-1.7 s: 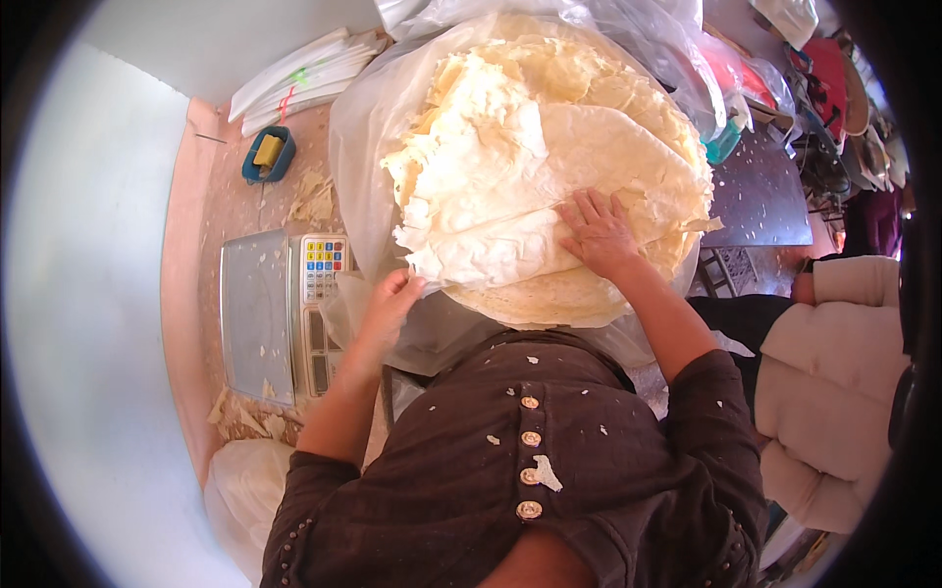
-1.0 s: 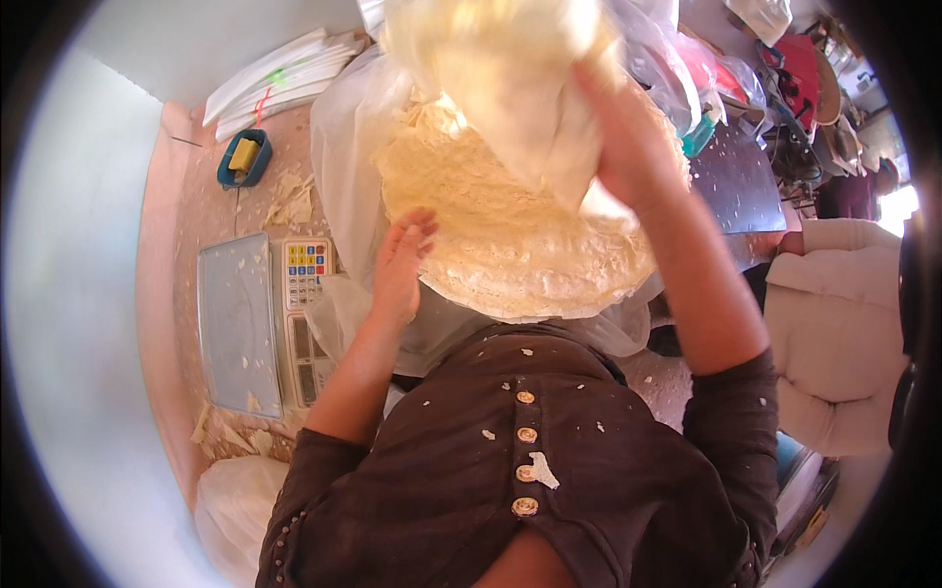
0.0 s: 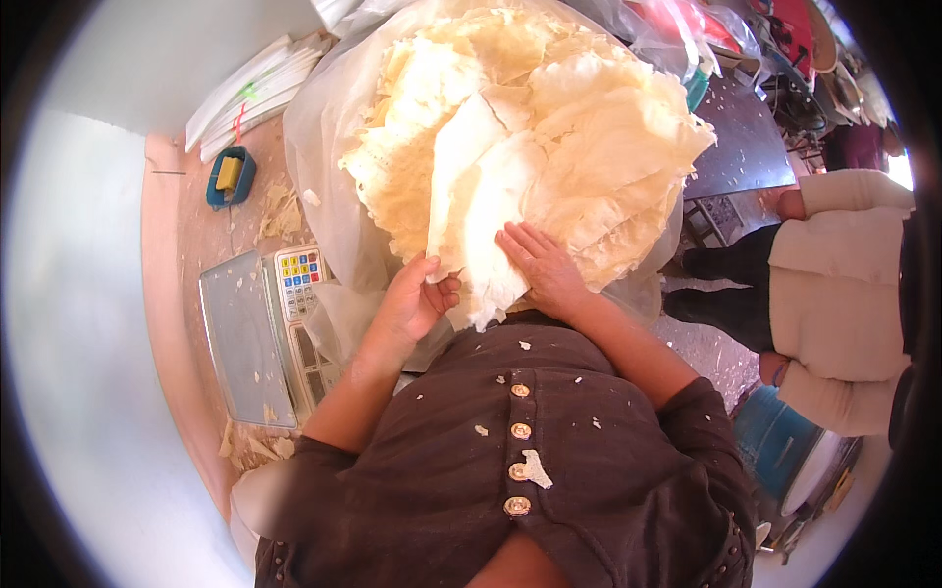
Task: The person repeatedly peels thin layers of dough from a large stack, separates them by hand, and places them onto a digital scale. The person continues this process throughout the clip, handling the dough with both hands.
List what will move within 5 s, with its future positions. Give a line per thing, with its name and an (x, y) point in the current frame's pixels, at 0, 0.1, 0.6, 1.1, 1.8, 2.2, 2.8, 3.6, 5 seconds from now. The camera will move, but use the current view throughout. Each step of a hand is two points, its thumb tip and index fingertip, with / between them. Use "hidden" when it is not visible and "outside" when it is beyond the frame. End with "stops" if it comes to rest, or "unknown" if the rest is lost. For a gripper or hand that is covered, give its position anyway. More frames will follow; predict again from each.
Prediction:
thin dough sheet: (552, 176) (555, 167) (584, 182) (574, 165) (542, 179) (557, 155) (593, 166) (275, 211) (227, 340)
thin dough sheet: hidden hidden hidden hidden hidden hidden hidden (491, 156) (506, 170)
left hand: (435, 259)/(453, 247) (460, 253)/(474, 220) (547, 213)/(591, 207) (540, 224)/(560, 198) (509, 219)/(516, 206) (565, 191)/(550, 147) (583, 170)/(558, 126) (236, 248)/(238, 214) (453, 311)/(461, 292)
right hand: (515, 279)/(502, 233) (527, 256)/(527, 223) (608, 243)/(592, 238) (575, 197)/(577, 167) (575, 275)/(564, 223) (602, 235)/(585, 218) (626, 220)/(606, 208) (543, 241)/(496, 211) (517, 278)/(520, 279)

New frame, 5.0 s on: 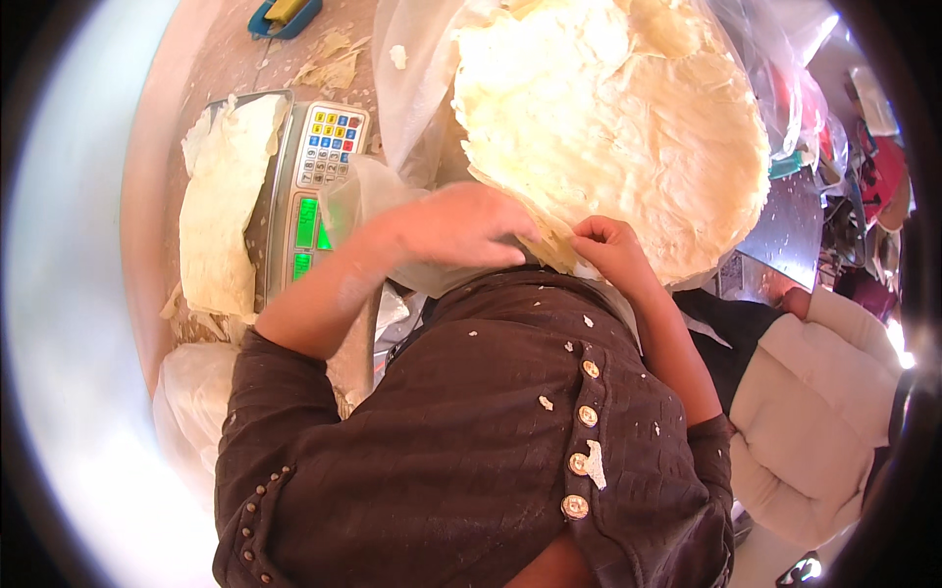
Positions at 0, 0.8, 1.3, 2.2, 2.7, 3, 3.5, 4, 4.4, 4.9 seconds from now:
thin dough sheet: (611, 132) (626, 116) (624, 124) (650, 107) (677, 89) (675, 91) (811, 79) (696, 170) (654, 152) (674, 176)
left hand: (515, 251)/(528, 233) (525, 246)/(540, 223) (554, 240)/(573, 217) (580, 143)/(606, 130) (568, 66)/(609, 70) (586, 49)/(619, 50) outside (584, 201)/(584, 204) (602, 322)/(622, 320) (566, 189)/(622, 189)
right hand: (573, 241)/(573, 242) (567, 203)/(567, 205) (596, 175)/(597, 184) (739, 119)/(737, 122) (649, 174)/(662, 136) (694, 203)/(688, 184) unknown

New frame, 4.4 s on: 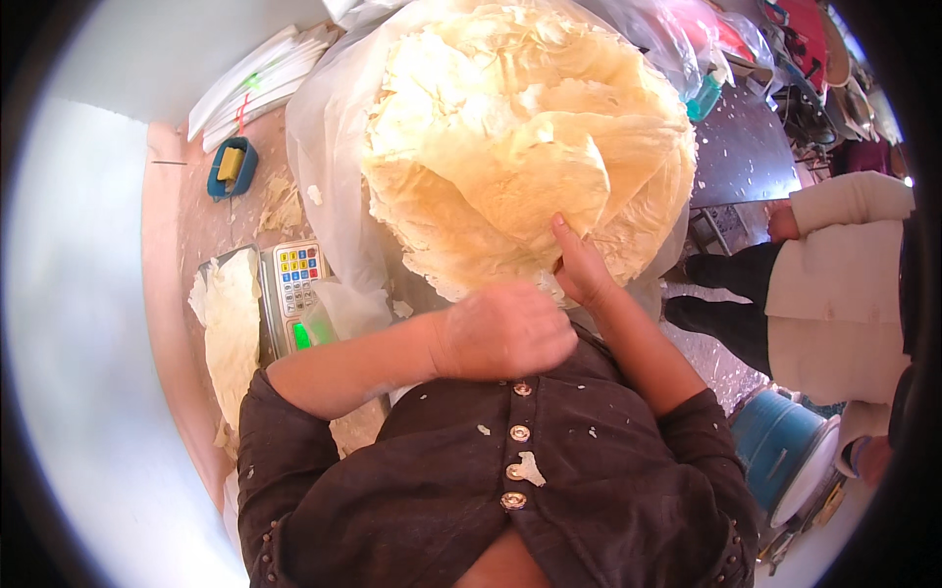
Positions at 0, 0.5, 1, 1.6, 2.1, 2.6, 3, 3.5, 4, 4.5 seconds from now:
thin dough sheet: (552, 169) (587, 177) (629, 176) (626, 150) (559, 166) (184, 288) (227, 354) (222, 339) stops
thin dough sheet: (472, 171) (472, 171) (472, 171) (472, 171) (472, 171) (472, 171) (472, 171) (490, 187) (505, 165) (539, 121)
left hand: (540, 348)/(558, 339) (503, 237)/(552, 213) (499, 216)/(534, 205) (602, 199)/(616, 160) (532, 172)/(535, 164) (213, 271)/(217, 252) (240, 340)/(235, 323) (426, 280)/(428, 262) (513, 270)/(517, 251) (519, 269)/(524, 246)
right hand: (551, 219)/(538, 215) (587, 261)/(591, 236) (566, 263)/(566, 208) (612, 208)/(593, 196) (613, 215)/(582, 204) (502, 221)/(464, 219) (516, 246)/(501, 241) (522, 304)/(520, 290) (557, 214)/(559, 215) (624, 120)/(623, 116)

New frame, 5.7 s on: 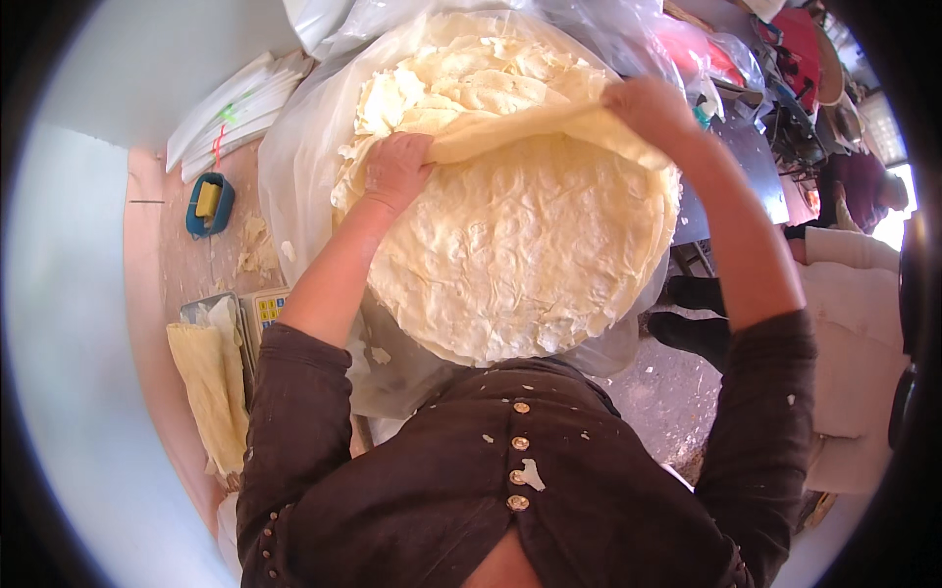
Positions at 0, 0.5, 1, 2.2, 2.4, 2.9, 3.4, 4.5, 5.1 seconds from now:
thin dough sheet: (515, 118) (486, 4) outside (551, 231) (557, 240) (560, 239) (523, 253) (169, 406) (205, 387)
left hand: (428, 166)/(431, 143) outside unknown
right hand: (612, 104)/(611, 104) outside unknown

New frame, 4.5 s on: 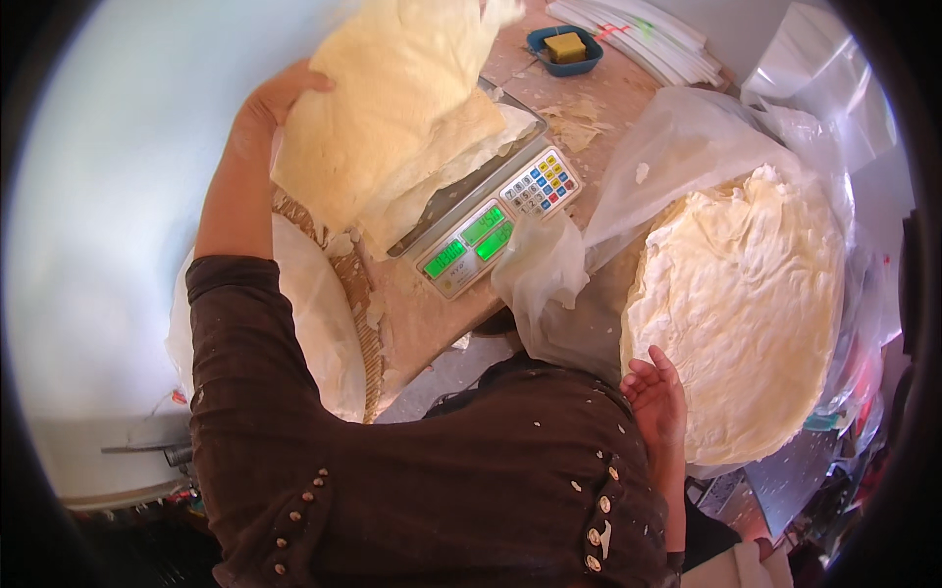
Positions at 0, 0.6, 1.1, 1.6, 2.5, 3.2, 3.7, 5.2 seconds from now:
thin dough sheet: (390, 103) (415, 135) (427, 117) (440, 147) stops
left hand: (337, 77)/(358, 66) (391, 61)/(395, 45) (460, 105)/(455, 85) (577, 134)/(595, 104) (638, 418)/(665, 415) (654, 404)/(652, 397) (655, 395)/(650, 392) (697, 391)/(721, 378)
right hand: (673, 371)/(652, 348) (656, 372)/(642, 353) (655, 396)/(652, 377) (657, 432)/(664, 425) (655, 447)/(656, 436) (651, 450)/(651, 439) (628, 430)/(639, 416) (682, 423)/(679, 428)

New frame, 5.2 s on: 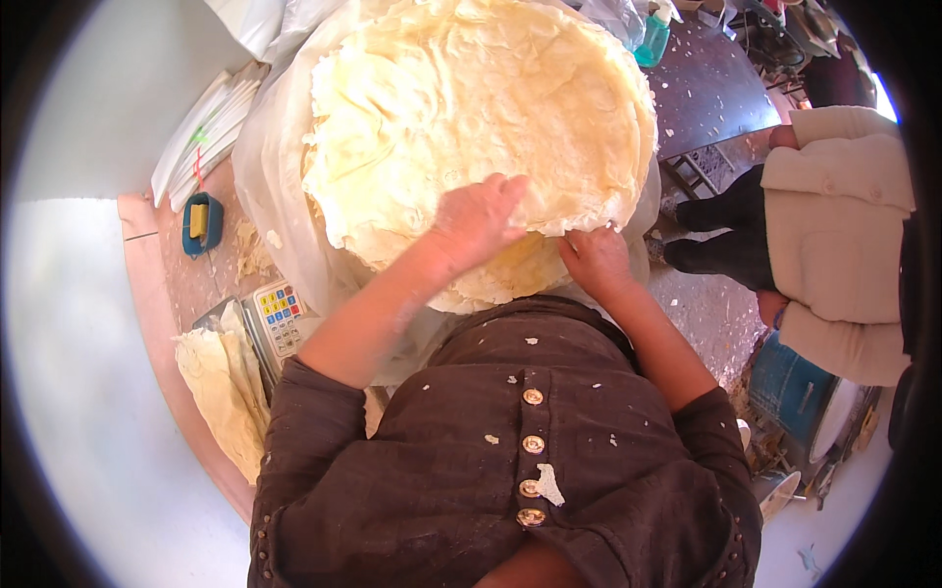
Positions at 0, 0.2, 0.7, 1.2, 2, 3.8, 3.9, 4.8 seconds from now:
thin dough sheet: (478, 125) (479, 127) (444, 115) (439, 113) (438, 124) (476, 177) (478, 182) (506, 154)
left hand: (519, 226)/(517, 189) (553, 234)/(558, 200) (388, 74)/(389, 71) (371, 117)/(373, 110) (425, 233)/(414, 195) (415, 181)/(416, 160) (403, 188)/(404, 166) (506, 187)/(494, 153)
right hand: (562, 243)/(571, 244) (562, 236)/(571, 236) (572, 218)/(570, 212) (538, 181)/(531, 153) (477, 137)/(462, 104) (464, 225)/(428, 196) (467, 238)/(431, 208) (500, 238)/(499, 200)

